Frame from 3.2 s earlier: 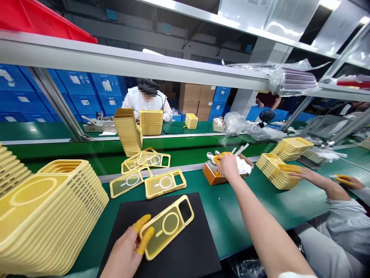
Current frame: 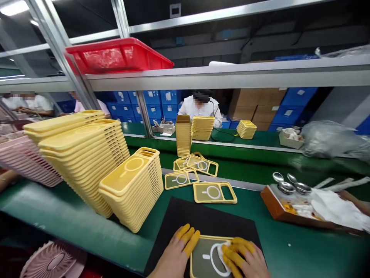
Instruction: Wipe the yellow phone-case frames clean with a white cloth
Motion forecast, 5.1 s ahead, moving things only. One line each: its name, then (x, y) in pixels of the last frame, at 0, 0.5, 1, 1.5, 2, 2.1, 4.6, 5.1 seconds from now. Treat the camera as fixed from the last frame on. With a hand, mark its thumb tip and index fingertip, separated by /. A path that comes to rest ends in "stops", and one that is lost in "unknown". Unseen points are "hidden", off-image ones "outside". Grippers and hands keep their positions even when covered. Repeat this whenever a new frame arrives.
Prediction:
white cloth: (224, 252) (219, 254) (246, 227) (271, 203) (266, 202) (213, 231) hidden (272, 221)
yellow phone case: (219, 258) (218, 254) (224, 255) (223, 253) (220, 244) (215, 247) (128, 164) (128, 164)
yellow phone case: (182, 179) (182, 179) (182, 179) (182, 179) (182, 179) (182, 179) (183, 178) (216, 255)
left hand: (196, 276)/(199, 232) outside/(198, 229) outside/(198, 228) (205, 271)/(204, 236) (203, 273)/(197, 224) (201, 274)/(194, 224) (183, 187)/(184, 184) (192, 250)/(200, 235)
right hand: (229, 255)/(223, 248) (218, 260)/(214, 267) (210, 243)/(204, 246) (276, 208)/(272, 203) (265, 206)/(262, 202) (219, 233)/(214, 232) unknown

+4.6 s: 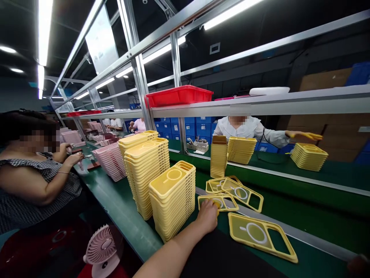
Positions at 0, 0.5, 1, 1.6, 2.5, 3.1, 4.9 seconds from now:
yellow phone case: (219, 202) outside outside outside outside outside (174, 173)
left hand: (219, 213)/(220, 210) outside outside/(238, 276) outside/(237, 274) outside outside/(241, 273) (202, 239)/(200, 212)

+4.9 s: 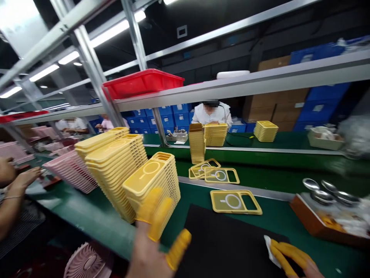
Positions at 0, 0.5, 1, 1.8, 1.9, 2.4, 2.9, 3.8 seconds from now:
white cloth: hidden (292, 251) (223, 269) (223, 261) (224, 268) outside (256, 274) (279, 275)
yellow phone case: (235, 202) (245, 225) outside outside outside outside outside outside
left hand: (184, 227)/(178, 203) (234, 245)/(238, 245) outside/(224, 246) outside/(223, 243) outside/(223, 244) outside/(223, 243) outside/(226, 251) outside/(230, 256)

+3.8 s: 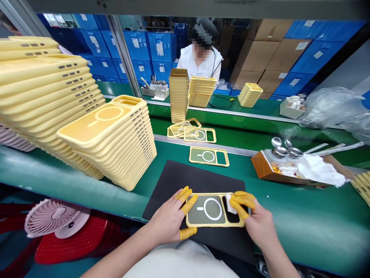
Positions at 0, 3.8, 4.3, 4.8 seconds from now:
white cloth: (231, 204) (286, 153) (218, 202) (210, 200)
yellow phone case: (214, 210) (102, 111) stops
yellow phone case: (209, 157) (206, 206) (208, 206) (211, 208)
left hand: (193, 229)/(197, 197) (195, 219)/(195, 213) (193, 221)/(190, 187) (193, 232)/(189, 188)
right hand: (234, 202)/(233, 197) (290, 159)/(287, 154) (228, 195)/(223, 190) (211, 201)/(206, 200)

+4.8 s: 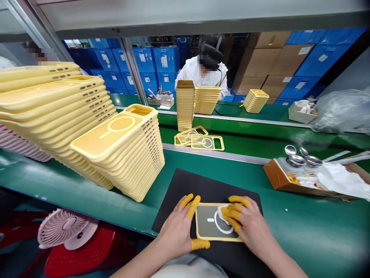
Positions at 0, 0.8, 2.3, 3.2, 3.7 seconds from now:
white cloth: (223, 214) (209, 214) (202, 219) (258, 211) (242, 197)
yellow phone case: (224, 222) (226, 223) (222, 211) stops
left hand: (206, 250)/(201, 200) (208, 248)/(203, 199) (207, 236)/(201, 198) (205, 229)/(201, 197) (203, 227)/(201, 197)
right hand: (225, 215)/(220, 214) (221, 214)/(215, 213) (216, 209)/(207, 207) (262, 224)/(258, 219) (254, 203)/(248, 199)

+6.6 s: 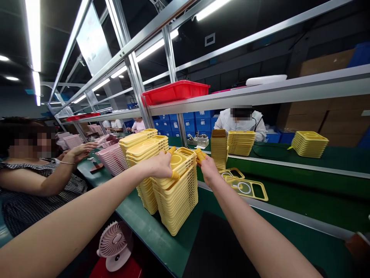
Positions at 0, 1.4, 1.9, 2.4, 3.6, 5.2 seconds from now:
yellow phone case: (177, 161) (170, 164) (175, 163) (174, 162) (175, 163) hidden
left hand: (179, 176)/(171, 161) (172, 184)/(150, 163) (175, 182)/(157, 165) (178, 181)/(160, 163) (178, 179)/(160, 160) unknown
right hand: (197, 154)/(193, 152) (193, 160)/(191, 150) (195, 154)/(193, 152) (197, 150)/(194, 153) (197, 156)/(193, 152) (274, 198)/(281, 191)

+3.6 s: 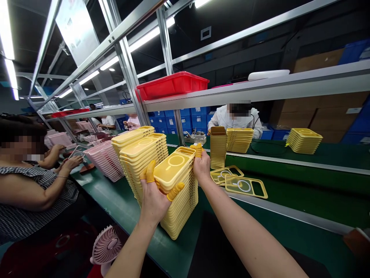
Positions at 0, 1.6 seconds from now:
right hand: (197, 156)/(192, 151) (276, 197)/(282, 189)

